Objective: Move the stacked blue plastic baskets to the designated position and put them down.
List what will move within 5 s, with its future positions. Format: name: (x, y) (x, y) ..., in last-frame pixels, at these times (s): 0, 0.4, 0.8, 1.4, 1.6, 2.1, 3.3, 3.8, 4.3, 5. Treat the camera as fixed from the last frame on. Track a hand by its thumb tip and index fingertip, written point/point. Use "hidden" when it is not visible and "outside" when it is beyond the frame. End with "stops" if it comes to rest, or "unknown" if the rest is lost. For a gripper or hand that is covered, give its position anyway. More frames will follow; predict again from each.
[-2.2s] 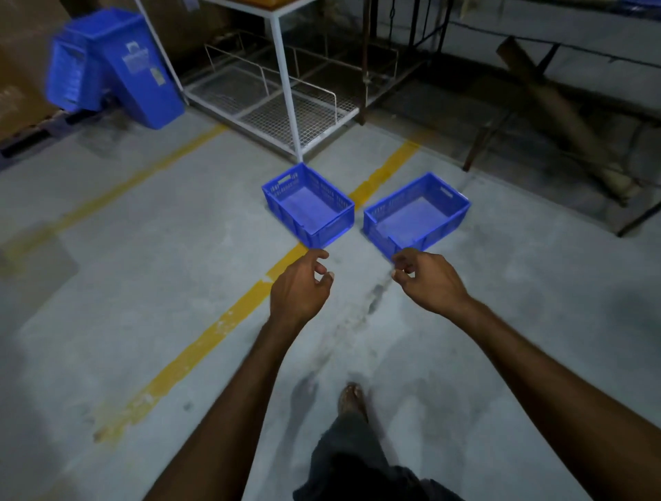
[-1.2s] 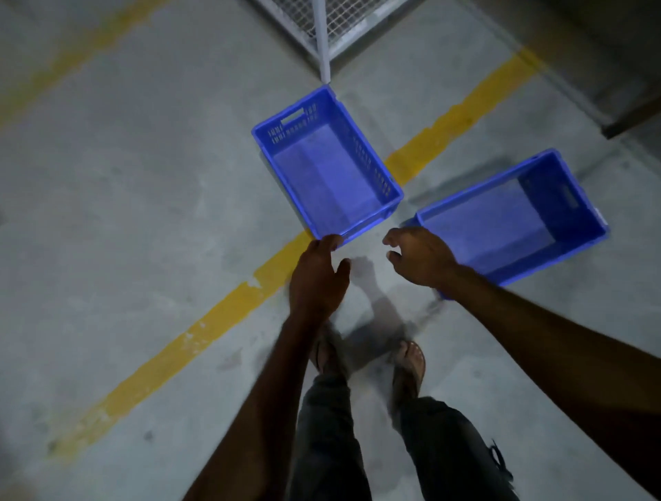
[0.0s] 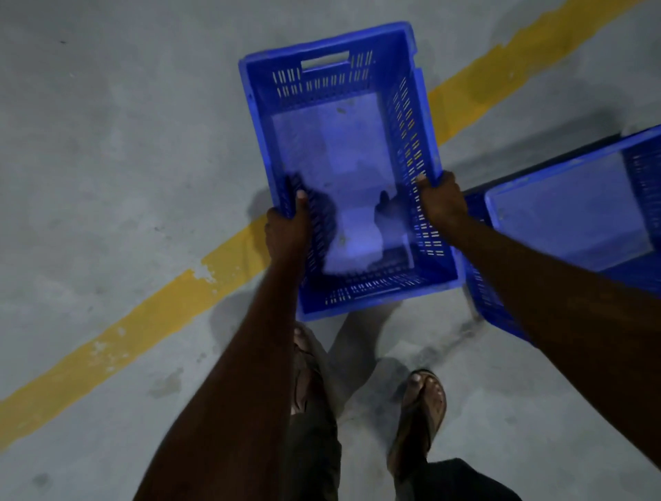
blue plastic basket: (349, 174) (372, 196) (340, 202) hidden hidden hidden hidden hidden outside outside
left hand: (303, 188)/(286, 211) (241, 167)/(221, 178) unknown
right hand: (418, 186)/(438, 183) (519, 181)/(541, 177) unknown

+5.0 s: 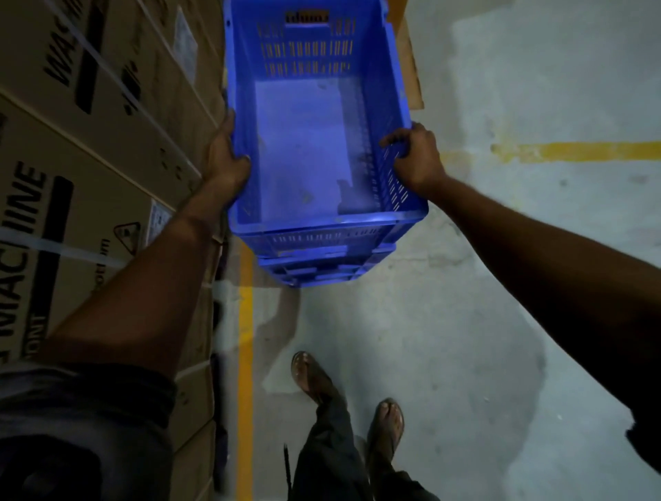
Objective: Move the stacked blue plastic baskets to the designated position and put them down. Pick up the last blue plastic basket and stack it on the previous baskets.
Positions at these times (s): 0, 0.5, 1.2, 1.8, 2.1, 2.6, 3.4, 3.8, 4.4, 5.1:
blue plastic basket: (318, 132) (321, 145) (319, 164) (319, 167) (320, 159) (316, 139) stops
left hand: (242, 162)/(228, 123) (251, 170)/(228, 132) (305, 222)/(277, 230) (305, 223)/(266, 243) (302, 221)/(270, 240) (360, 219)/(352, 176) outside outside outside outside
right hand: (406, 165)/(382, 154) (402, 179)/(388, 175) (381, 208)/(387, 212) (373, 217)/(382, 219) (373, 215)/(385, 223) (452, 212)/(452, 203) outside outside outside outside

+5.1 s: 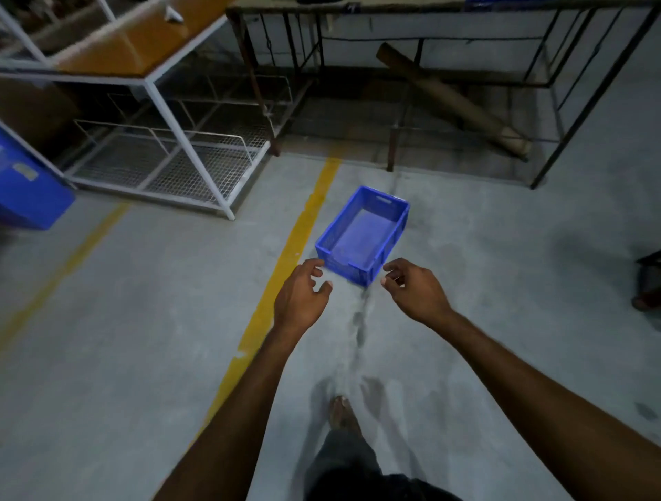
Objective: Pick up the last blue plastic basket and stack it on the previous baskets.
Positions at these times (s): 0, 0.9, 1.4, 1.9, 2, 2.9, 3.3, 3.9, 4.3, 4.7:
blue plastic basket with broken rim: (362, 234) (362, 234) (368, 228) (339, 217) (327, 215) (161, 484) outside hidden hidden hidden
left hand: (330, 282)/(324, 263) (334, 226)/(328, 217) (332, 236)/(324, 231) (299, 196)/(300, 197) (284, 199)/(285, 198) outside unknown
right hand: (385, 280)/(385, 271) (369, 236)/(374, 231) (376, 255)/(374, 252) (371, 197)/(363, 194) (360, 190)/(353, 187) (189, 441)/(181, 421) outside unknown

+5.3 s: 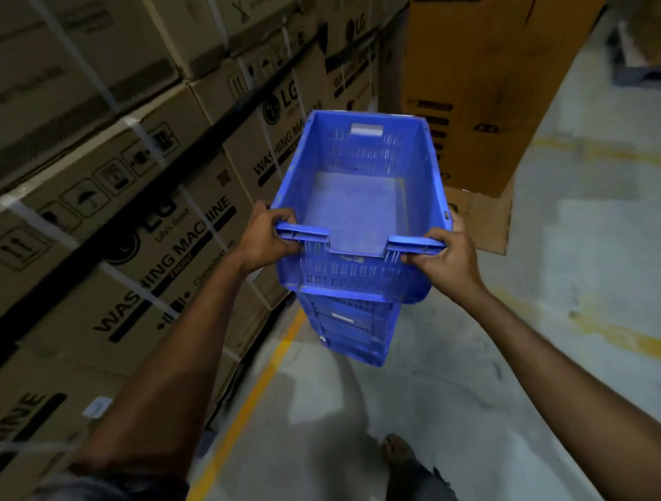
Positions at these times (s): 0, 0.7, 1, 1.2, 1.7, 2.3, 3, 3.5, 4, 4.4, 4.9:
blue plastic basket with broken rim: (359, 207) (317, 230) (325, 241) (323, 249) (334, 248) (327, 253) (327, 250) (326, 254) (326, 272) stops
left hand: (296, 250)/(288, 235) (277, 238)/(258, 209) (295, 258)/(278, 229) (296, 259)/(280, 227) (306, 256)/(288, 220) (300, 262)/(276, 226) (302, 259)/(280, 227) (302, 265)/(278, 231) (309, 276)/(309, 271) (317, 299)/(317, 292) (321, 301)/(319, 299)
right hand: (402, 256)/(418, 251) (349, 262)/(393, 244) (347, 283)/(386, 260) (347, 289)/(376, 267) (353, 287)/(394, 264) (353, 287)/(386, 270) (353, 287)/(384, 268) (357, 286)/(391, 269) (361, 293)/(367, 289) (356, 316)/(355, 307) (361, 316)/(361, 311)

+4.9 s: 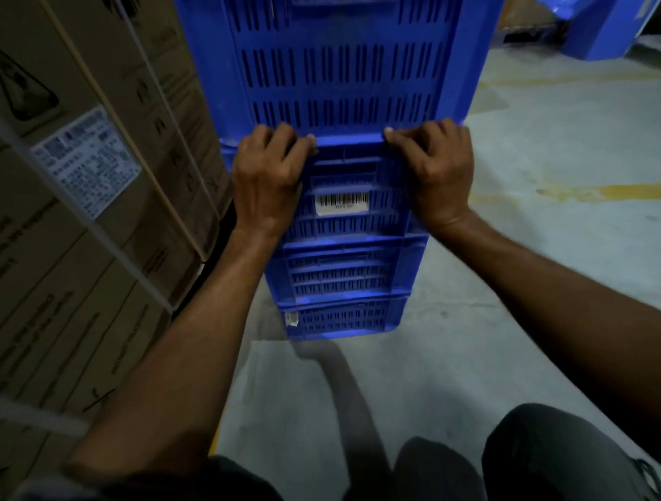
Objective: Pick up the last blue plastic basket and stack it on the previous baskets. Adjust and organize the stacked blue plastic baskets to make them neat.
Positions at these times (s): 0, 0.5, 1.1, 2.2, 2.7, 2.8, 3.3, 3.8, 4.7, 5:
left hand: (299, 134)/(291, 141) (328, 184)/(317, 187) (312, 243)/(317, 240) (335, 297)/(332, 302) (322, 276)/(328, 278) (319, 248)/(326, 253) outside outside outside outside
right hand: (411, 126)/(404, 118) (391, 199)/(389, 191) (386, 237)/(385, 231) (373, 296)/(379, 294) (386, 285)/(388, 291) (394, 253)/(388, 264) outside outside outside outside

